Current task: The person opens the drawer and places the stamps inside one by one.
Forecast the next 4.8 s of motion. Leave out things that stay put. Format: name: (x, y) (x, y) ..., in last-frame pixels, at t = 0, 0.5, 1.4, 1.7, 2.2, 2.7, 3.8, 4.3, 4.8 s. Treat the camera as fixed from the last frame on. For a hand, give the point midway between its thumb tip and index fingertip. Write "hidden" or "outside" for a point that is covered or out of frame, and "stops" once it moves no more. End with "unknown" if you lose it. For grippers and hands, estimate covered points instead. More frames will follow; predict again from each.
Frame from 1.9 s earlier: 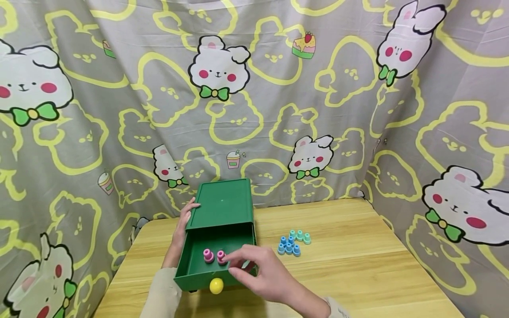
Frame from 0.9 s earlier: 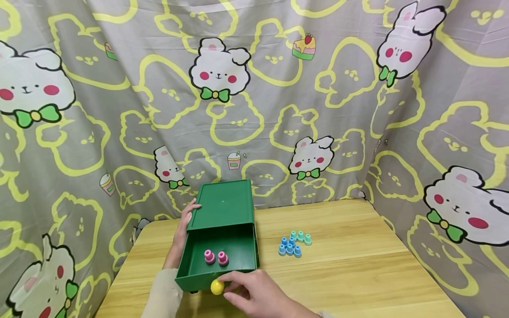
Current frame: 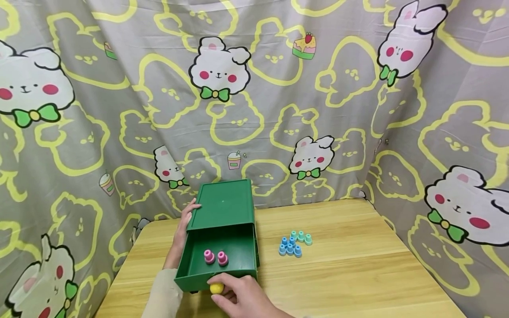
green top drawer with yellow knob: (217, 268) (217, 268) (217, 265) (218, 261) (218, 255) (219, 250) (219, 242) (220, 239) (220, 237)
right hand: (208, 296) (208, 296) (208, 288) (209, 284) (211, 275) (212, 268) (215, 253) (215, 248) (215, 245)

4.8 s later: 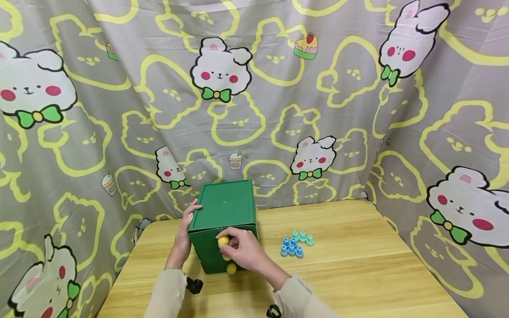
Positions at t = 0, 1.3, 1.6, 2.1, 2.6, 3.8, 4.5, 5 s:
right hand: (217, 246) (217, 245) (220, 247) (228, 255) (225, 259) (222, 259) (223, 265) (221, 270)

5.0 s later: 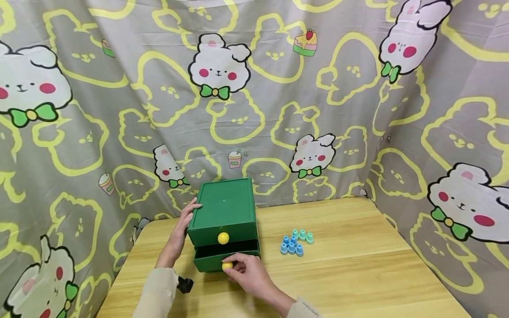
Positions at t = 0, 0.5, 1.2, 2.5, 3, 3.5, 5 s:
green middle drawer with yellow knob: (224, 260) (225, 262) (226, 267) (226, 277) stops
right hand: (221, 270) (222, 276) (222, 289) (221, 311) (222, 311) (223, 311) (308, 210)

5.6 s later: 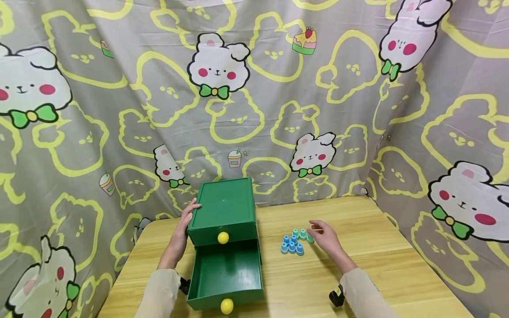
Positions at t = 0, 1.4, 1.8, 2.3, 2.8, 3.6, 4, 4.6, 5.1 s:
mint green stamp: (310, 237) (312, 234) (314, 232) (313, 231) (311, 230) (301, 227) (294, 228) (286, 232) (278, 235)
right hand: (310, 228) (312, 236) (314, 234) (314, 231) (311, 230) (299, 227) (293, 229) (282, 233) (275, 238)

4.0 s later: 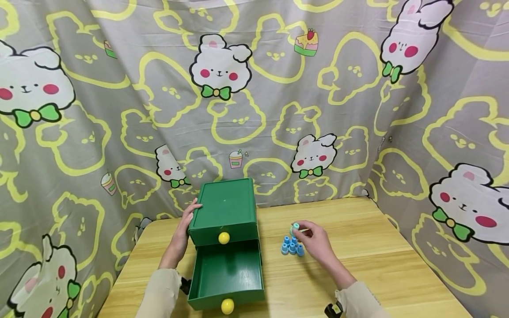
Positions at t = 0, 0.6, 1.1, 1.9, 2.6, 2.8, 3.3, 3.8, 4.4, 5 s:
mint green stamp: (295, 229) (287, 232) (279, 236) (266, 243) (238, 249) (229, 252) (218, 256) (211, 261) (211, 269) (213, 272)
right hand: (294, 230) (283, 234) (276, 238) (262, 245) (235, 251) (225, 255) (213, 259) (208, 265) (207, 274) (209, 277)

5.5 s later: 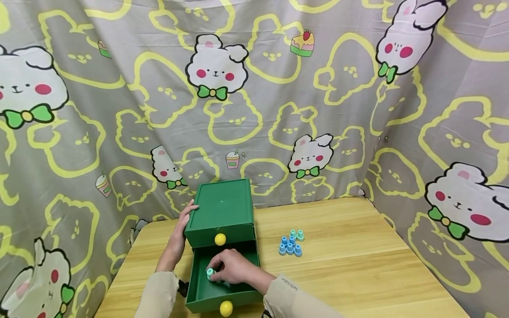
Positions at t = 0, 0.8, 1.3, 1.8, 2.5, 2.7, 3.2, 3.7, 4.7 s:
right hand: (207, 280) (207, 279) (209, 277) (220, 269) (258, 241) (272, 229) (293, 221) (300, 228) (299, 235)

